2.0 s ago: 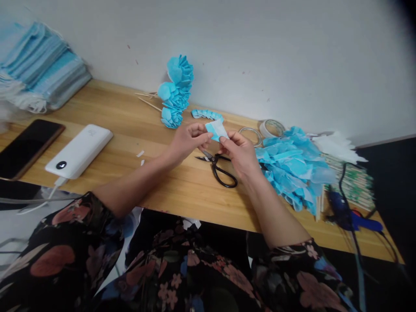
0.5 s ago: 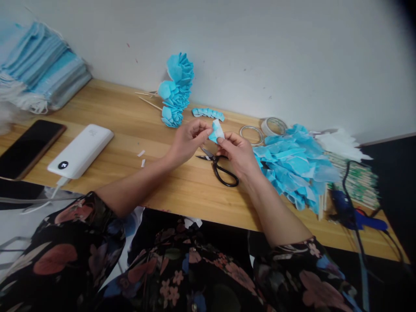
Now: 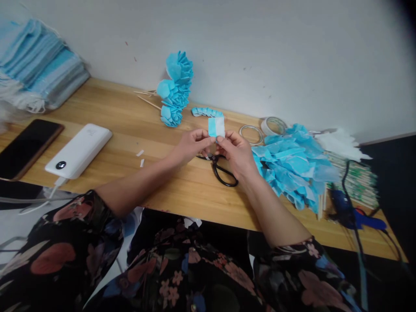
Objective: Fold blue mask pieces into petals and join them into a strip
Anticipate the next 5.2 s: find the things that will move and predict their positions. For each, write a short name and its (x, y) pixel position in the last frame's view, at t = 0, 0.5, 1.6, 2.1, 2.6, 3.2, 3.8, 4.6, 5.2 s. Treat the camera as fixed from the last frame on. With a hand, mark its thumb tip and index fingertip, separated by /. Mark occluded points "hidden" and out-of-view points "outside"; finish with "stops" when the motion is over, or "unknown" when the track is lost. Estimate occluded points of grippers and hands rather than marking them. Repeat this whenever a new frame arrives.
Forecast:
small blue and white mask piece: (216, 127) (219, 139) (218, 142) (215, 143) (214, 145) (214, 140) (220, 138) (217, 128) (217, 130)
left hand: (217, 139)/(211, 142) (216, 142)/(212, 142) (216, 141)/(215, 146) (215, 137)/(213, 143) (218, 134)/(215, 144) (211, 132)/(210, 139) (217, 144)/(215, 149) (213, 133)/(212, 144) (214, 135)/(211, 144)
right hand: (214, 136)/(218, 138) (218, 135)/(221, 135) (216, 137)/(221, 140) (221, 143)/(214, 141) (219, 144)/(213, 143) (224, 129)/(217, 131) (219, 135)/(225, 146) (218, 136)/(222, 140) (217, 135)/(222, 140)

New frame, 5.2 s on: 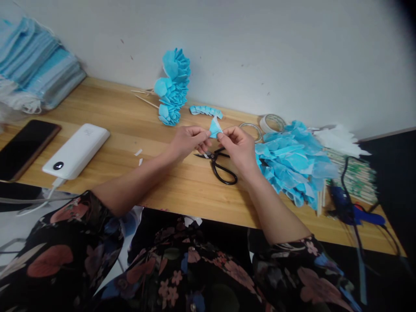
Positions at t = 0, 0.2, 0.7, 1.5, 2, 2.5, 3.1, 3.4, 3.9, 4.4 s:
small blue and white mask piece: (215, 128) (215, 128) (218, 133) (215, 133) (217, 140) (213, 133) stops
left hand: (212, 133)/(210, 143) (211, 133)/(209, 143) (213, 136)/(209, 146) (217, 137)/(210, 144) (216, 142)/(208, 148) (214, 138)/(211, 144) (211, 132)/(207, 137) (213, 134)/(208, 140) stops
right hand: (215, 133)/(221, 138) (215, 133)/(220, 133) (215, 130)/(218, 138) (215, 130)/(217, 139) (233, 119)/(224, 131) (212, 133)/(215, 141) (213, 140)/(211, 132) (213, 137)/(213, 139) (211, 137)/(216, 140) (212, 138)/(212, 128)

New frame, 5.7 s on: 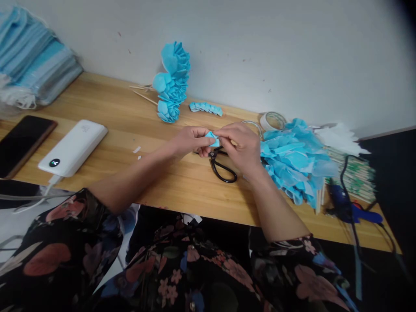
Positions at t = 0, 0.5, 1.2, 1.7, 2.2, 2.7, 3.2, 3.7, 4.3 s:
small blue and white mask piece: (213, 140) (213, 139) (212, 137) (212, 136) (214, 134) (214, 133) (213, 129) (212, 131) (207, 134)
left hand: (217, 142)/(210, 145) (220, 140)/(210, 145) (216, 141)/(209, 144) (215, 139)/(208, 143) (213, 130)/(209, 136) (215, 127)/(208, 136) (214, 135)/(208, 140) (216, 137)/(211, 140) (209, 133)/(206, 137)
right hand: (220, 134)/(210, 137) (221, 134)/(210, 137) (213, 136)/(218, 140) (211, 137)/(218, 140) (214, 135)/(221, 129) (212, 133)/(219, 136) (215, 131)/(221, 137) (213, 128)/(218, 139) (215, 130)/(214, 143)

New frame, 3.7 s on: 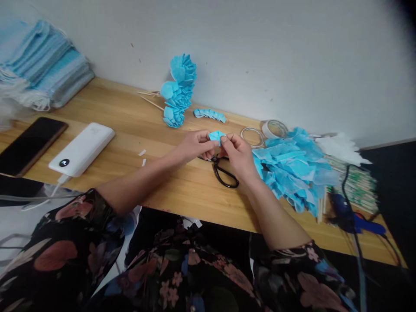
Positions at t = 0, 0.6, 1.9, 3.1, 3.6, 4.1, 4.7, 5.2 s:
small blue and white mask piece: (216, 137) (211, 139) (212, 136) (215, 144) (214, 142) (209, 132) (208, 128) (213, 135)
thin white tape ring: (252, 137) (252, 137) (252, 137) (230, 136) (225, 136) (223, 132) (221, 130) (220, 130)
left hand: (219, 143)/(215, 145) (213, 139)/(211, 143) (216, 138)/(211, 140) (222, 151)/(214, 149) (218, 146)/(213, 146) (214, 136)/(205, 137) (213, 130)/(205, 133) (214, 138)/(210, 140)
right hand: (217, 134)/(222, 145) (219, 137)/(218, 148) (250, 144)/(250, 144) (235, 141)/(230, 134) (233, 144)/(225, 138) (239, 154)/(237, 139) (245, 167)/(238, 163) (230, 138)/(229, 140)

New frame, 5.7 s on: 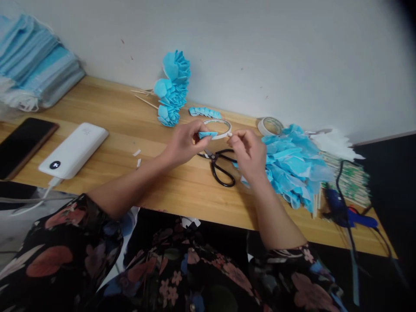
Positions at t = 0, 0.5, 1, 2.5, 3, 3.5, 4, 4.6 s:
small blue and white mask piece: (207, 134) (203, 125) (199, 122) (210, 142) (210, 143) (211, 142) (214, 143) (217, 143)
thin white tape ring: (218, 129) (227, 132) stops
left hand: (209, 138)/(205, 141) (207, 129)/(204, 132) (203, 123)/(198, 127) (214, 144)/(210, 148) (214, 144)/(210, 147) (212, 143)/(211, 147) (211, 140)/(210, 147) (219, 151)/(212, 152)
right hand: (233, 135)/(228, 140) (229, 142)/(225, 143) (208, 158)/(205, 159) (222, 146)/(214, 147) (219, 146)/(213, 147) (218, 147)/(211, 147) (227, 143)/(219, 133) (218, 147)/(216, 136)

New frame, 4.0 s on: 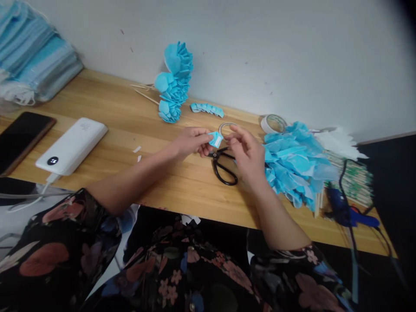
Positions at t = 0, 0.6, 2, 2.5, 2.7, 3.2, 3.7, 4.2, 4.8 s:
small blue and white mask piece: (216, 140) (220, 140) (204, 119) (210, 131) (213, 136) (214, 141) (213, 141) stops
left hand: (213, 137)/(212, 144) (222, 148)/(214, 149) (203, 118)/(200, 126) (211, 129)/(206, 135) (213, 136)/(209, 140) (212, 140)/(211, 146) (213, 139)/(210, 145) stops
right hand: (229, 140)/(222, 129) (220, 145)/(219, 133) (207, 150)/(204, 153) (230, 133)/(227, 133) (227, 137)/(223, 139) (224, 139)/(219, 139) (222, 140)/(216, 139) (219, 140)/(213, 140) (224, 142)/(211, 138)

